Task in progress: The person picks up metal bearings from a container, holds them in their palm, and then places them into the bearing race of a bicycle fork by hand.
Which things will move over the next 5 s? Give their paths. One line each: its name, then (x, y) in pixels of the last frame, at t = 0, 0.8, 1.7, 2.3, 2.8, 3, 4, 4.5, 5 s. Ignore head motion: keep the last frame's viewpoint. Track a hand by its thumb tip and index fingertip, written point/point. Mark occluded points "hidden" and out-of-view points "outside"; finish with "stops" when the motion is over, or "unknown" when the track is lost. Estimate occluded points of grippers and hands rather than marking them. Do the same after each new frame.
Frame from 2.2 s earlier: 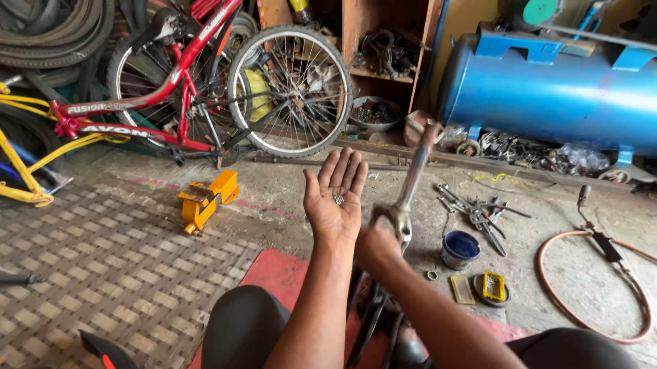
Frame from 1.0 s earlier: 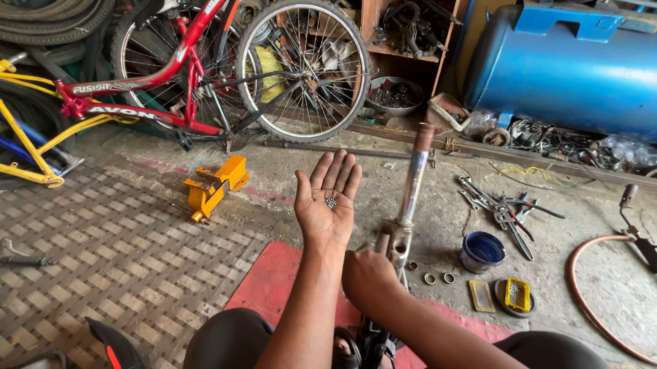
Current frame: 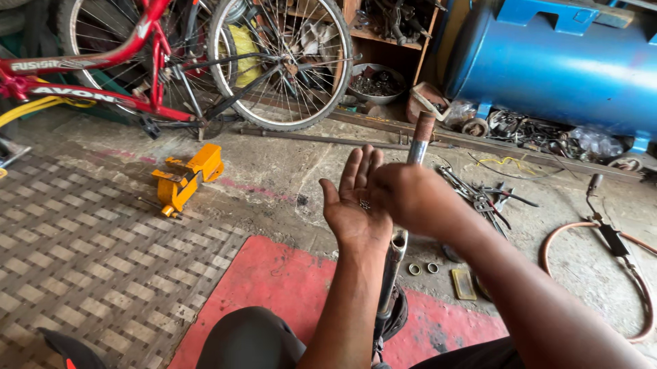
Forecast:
left hand: (318, 181)/(357, 153) (316, 184)/(356, 157) (315, 185)/(355, 157) (316, 185)/(358, 158) (330, 185)/(370, 160) (332, 184)/(371, 161) (328, 186)/(369, 161) stops
right hand: (373, 197)/(383, 193) (420, 208)/(425, 209) (431, 223)/(421, 212) (426, 207)/(419, 196) (378, 209)/(387, 214) (382, 201)/(393, 203) (418, 212)/(423, 208) (427, 210)/(425, 205) (424, 216)/(418, 208)

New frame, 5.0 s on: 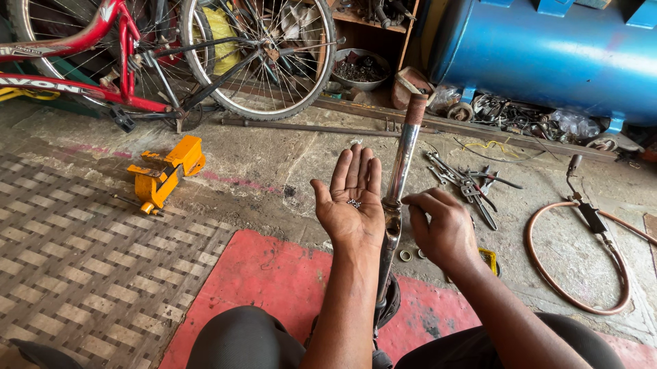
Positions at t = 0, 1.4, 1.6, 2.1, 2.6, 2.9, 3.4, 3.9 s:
right hand: (411, 207)/(404, 199) (359, 210)/(354, 201) (355, 197)/(368, 199) (403, 189)/(409, 188) (394, 200)/(403, 199) (415, 193)/(410, 192) (416, 204)/(401, 198) (411, 208)/(394, 202)

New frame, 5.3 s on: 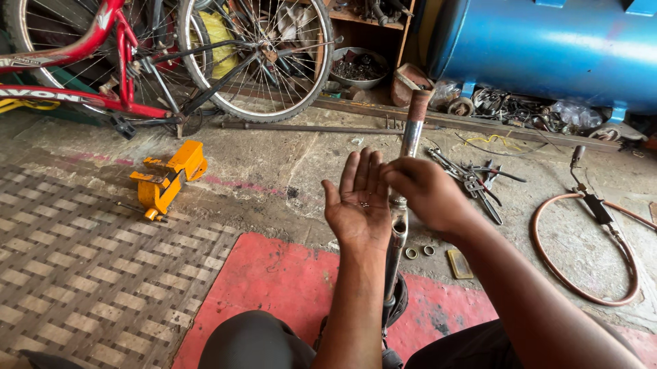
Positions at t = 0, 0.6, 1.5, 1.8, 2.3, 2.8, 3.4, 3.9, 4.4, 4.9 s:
left hand: (319, 180)/(355, 154) (313, 183)/(352, 155) (312, 183)/(351, 156) (314, 183)/(352, 157) (311, 183)/(351, 156) (308, 182)/(347, 155) (311, 179)/(356, 149) (312, 185)/(351, 159) (313, 193)/(350, 166) (317, 193)/(356, 168)
right hand: (387, 180)/(384, 177) (412, 197)/(407, 198) (406, 197)/(404, 199) (410, 198)/(405, 195) (418, 210)/(403, 199) (430, 205)/(414, 194) (360, 205)/(371, 207) (383, 181)/(393, 182) (383, 195)/(399, 192) (403, 185)/(396, 189)

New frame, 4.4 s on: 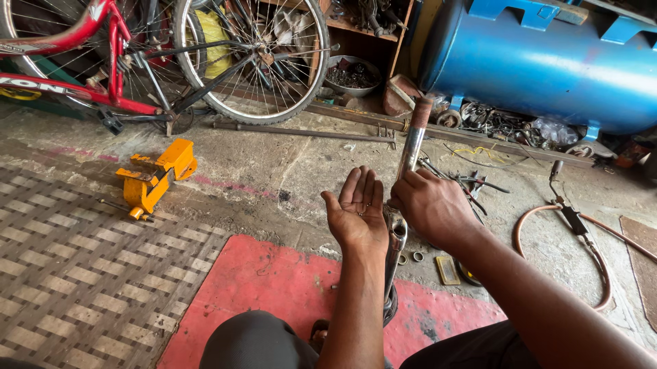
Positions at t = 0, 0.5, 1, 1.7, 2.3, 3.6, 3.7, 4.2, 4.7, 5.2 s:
bicycle suspension fork: (396, 242) (396, 242) (396, 242) (396, 237) (391, 247) (372, 256) (381, 248) (389, 248) (387, 260) (382, 276)
small steel ball bearings: (362, 210) (365, 211) (363, 210) (348, 207) (317, 226) hidden hidden hidden (326, 223) (321, 231)
left hand: (319, 194)/(357, 170) (323, 194)/(362, 172) (320, 196)/(359, 173) (304, 192)/(342, 166) (285, 199)/(312, 183) (315, 236)/(339, 240) (328, 232)/(351, 237) (324, 206)/(317, 177) (312, 186)/(320, 163) (296, 207)/(318, 191)
right hand: (391, 198)/(406, 196) (411, 189)/(403, 192) (417, 198)/(398, 200) (374, 252)/(377, 246) (374, 239)/(377, 242) (380, 230)/(394, 226) (356, 245)/(379, 239) (368, 243)/(379, 237) (369, 251)/(378, 240) (366, 288)/(375, 266)

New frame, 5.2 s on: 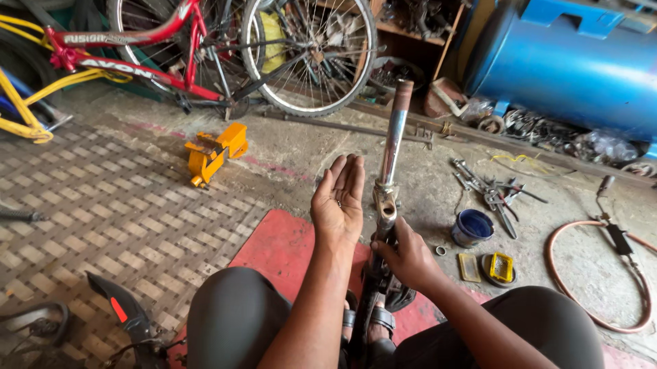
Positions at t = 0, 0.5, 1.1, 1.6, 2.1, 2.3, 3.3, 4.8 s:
left hand: (324, 168)/(343, 157) (295, 176)/(330, 149) (305, 173)/(346, 139) (295, 184)/(332, 153) (294, 184)/(333, 154) (293, 184)/(332, 154) (299, 177)/(339, 140) (294, 184)/(318, 153)
right hand: (377, 245)/(387, 229) (403, 205)/(405, 200) (358, 196)/(363, 189) (399, 177)/(398, 178) (383, 186)/(386, 186) (383, 187)/(386, 187) (356, 196)/(354, 183) (388, 181)/(388, 181)

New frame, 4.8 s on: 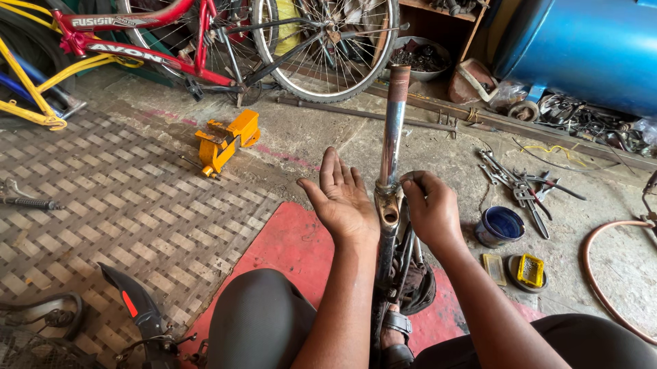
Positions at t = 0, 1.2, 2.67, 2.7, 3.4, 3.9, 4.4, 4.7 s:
bicycle suspension fork: (389, 233) (389, 237) (351, 123) (351, 118) (314, 105) (318, 115) (312, 117) (311, 117)
left hand: (299, 185)/(328, 149) (333, 221)/(354, 229) (312, 159)/(307, 185) (306, 151)/(300, 180) (302, 139)/(300, 168) (297, 145)/(298, 177) (291, 150)/(295, 178) (289, 148)/(293, 176)
right hand: (408, 183)/(407, 182) (439, 191)/(423, 185) (369, 255)/(368, 242) (366, 257)/(366, 242) (350, 261)/(345, 245) (362, 245)/(356, 233) (356, 275)/(352, 252) (352, 251)/(353, 254)

